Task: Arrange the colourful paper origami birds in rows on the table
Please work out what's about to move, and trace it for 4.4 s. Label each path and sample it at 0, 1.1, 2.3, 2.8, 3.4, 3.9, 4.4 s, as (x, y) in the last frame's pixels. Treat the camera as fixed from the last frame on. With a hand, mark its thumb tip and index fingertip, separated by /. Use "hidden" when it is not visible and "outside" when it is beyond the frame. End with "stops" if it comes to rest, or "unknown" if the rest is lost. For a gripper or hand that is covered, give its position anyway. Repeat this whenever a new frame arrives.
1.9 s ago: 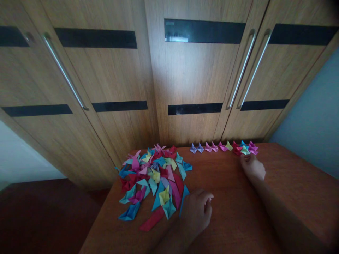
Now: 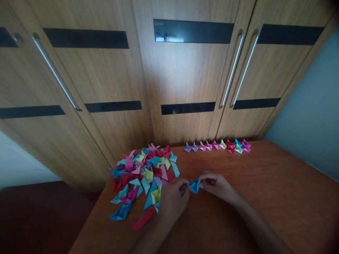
blue origami piece: (194, 186) (225, 152) stops
light turquoise origami piece: (173, 158) (173, 158) (173, 158) (175, 160) (181, 156) (194, 184) (215, 159)
left hand: (187, 188)/(191, 187) (197, 202)/(204, 201) (164, 169)/(168, 164) (171, 155)/(175, 156) (175, 157)/(179, 157) (188, 188)/(193, 184) (192, 193)/(198, 188)
right hand: (199, 186)/(198, 185) (227, 155)/(229, 157) (205, 170)/(205, 172) (206, 170)/(205, 171) (206, 170)/(205, 171) (205, 179)/(200, 175) (219, 162)/(219, 163)

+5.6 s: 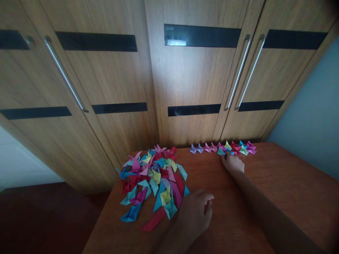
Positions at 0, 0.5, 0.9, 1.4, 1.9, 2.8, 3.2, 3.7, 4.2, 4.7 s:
blue origami piece: (161, 162) (161, 162) (161, 162) (166, 160) (186, 170) (214, 162) (215, 154) stops
left hand: (209, 203)/(216, 199) (202, 193)/(209, 188) (160, 163)/(165, 157) (161, 161)/(164, 155) (181, 169)/(182, 169) (190, 188)/(193, 190) (189, 188)/(193, 191) (189, 189)/(193, 190) (185, 186)/(189, 189) (163, 169)/(167, 166)
right hand: (222, 156)/(226, 156) (223, 163)/(224, 164) (221, 166)/(220, 167) (221, 163)/(219, 166) (208, 173)/(207, 174) (218, 165)/(218, 164) (217, 157)/(219, 158) (215, 157)/(219, 158) (215, 165)/(217, 168) (210, 172)/(212, 176)

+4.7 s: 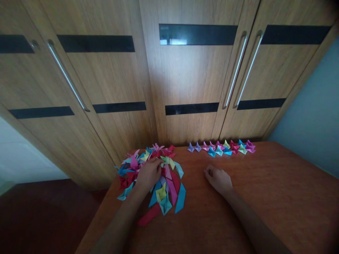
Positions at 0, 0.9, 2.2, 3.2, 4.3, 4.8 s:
red origami piece: hidden hidden (192, 180) (205, 151) stops
light green origami piece: (165, 160) (165, 160) (165, 160) (165, 160) (165, 160) (172, 166)
left hand: (159, 166)/(163, 164) (158, 167)/(161, 168) (184, 180)/(190, 178) (181, 181)/(186, 181) (164, 164)/(165, 160) (167, 162)/(166, 161)
right hand: (206, 170)/(209, 174) (206, 170)/(208, 174) (197, 178)/(197, 178) (206, 155)/(209, 157) (203, 173)/(204, 175) (204, 173)/(205, 176)

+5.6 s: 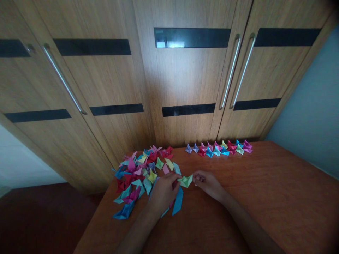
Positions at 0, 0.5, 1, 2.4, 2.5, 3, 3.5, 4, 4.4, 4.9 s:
light green origami piece: (185, 181) (195, 156) hidden (194, 154) stops
pale teal origami piece: (163, 207) (163, 207) (163, 207) (163, 207) (163, 207) (163, 207) (163, 207) (166, 205) (167, 189) (191, 178)
left hand: (178, 183)/(183, 180) (194, 159)/(193, 160) (196, 156)/(196, 156) (187, 155)/(189, 155) (187, 155)/(188, 155) (193, 160)/(194, 162) (162, 182)/(165, 176) (164, 212)/(168, 202) (159, 196)/(160, 186) (186, 178)/(188, 178)
right hand: (194, 179)/(191, 181) (203, 173)/(200, 175) (203, 173)/(200, 174) (203, 173)/(200, 174) (203, 173)/(200, 175) (203, 173)/(200, 174) (202, 174)/(200, 176) (202, 175)/(200, 176) (199, 176)/(197, 177) (196, 176)/(194, 177)

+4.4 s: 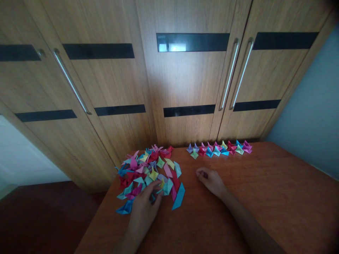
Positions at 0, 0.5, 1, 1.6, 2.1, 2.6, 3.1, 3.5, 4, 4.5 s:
pale teal origami piece: (167, 186) (191, 176) (196, 168) (194, 161) stops
yellow origami piece: (161, 186) (161, 186) (161, 186) (161, 186) (161, 186) (163, 187) (165, 189) (174, 172) (195, 173) (202, 170)
left hand: (160, 192)/(161, 183) (186, 176)/(188, 176) (191, 170)/(193, 170) (193, 162)/(194, 164) (193, 163)/(194, 162) (157, 181)/(166, 177) (158, 184)/(163, 186) (165, 174)/(170, 172) (189, 173)/(192, 171) (198, 171)/(201, 170)
right hand: (199, 174)/(197, 176) (195, 174)/(194, 175) (204, 164)/(202, 166) (207, 170)/(204, 170) (207, 170)/(203, 170) (207, 171)/(203, 171) (207, 172)/(203, 172) (201, 169)/(198, 170) (199, 171)/(196, 170) (208, 164)/(205, 161)

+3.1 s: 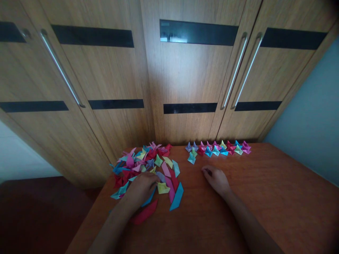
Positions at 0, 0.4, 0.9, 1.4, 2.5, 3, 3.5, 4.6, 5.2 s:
yellow origami piece: (163, 188) (173, 172) (194, 173) (202, 170) (203, 156) (202, 156) stops
yellow origami piece: (151, 173) (151, 173) (151, 173) (151, 173) (151, 173) (151, 173) hidden (153, 171) (168, 167)
left hand: (156, 183)/(161, 185) (164, 174)/(169, 172) (188, 173)/(192, 171) (198, 172)/(201, 170) (203, 159)/(204, 160) (203, 159)/(203, 158) (166, 174)/(169, 173) (152, 181)/(155, 177) (159, 169)/(163, 167)
right hand: (206, 171)/(201, 171) (200, 169)/(198, 169) (199, 171)/(196, 170) (208, 164)/(205, 161) (214, 165)/(210, 163) (213, 165)/(210, 163) (210, 168)/(206, 165) (207, 171)/(203, 169) (203, 169)/(201, 169)

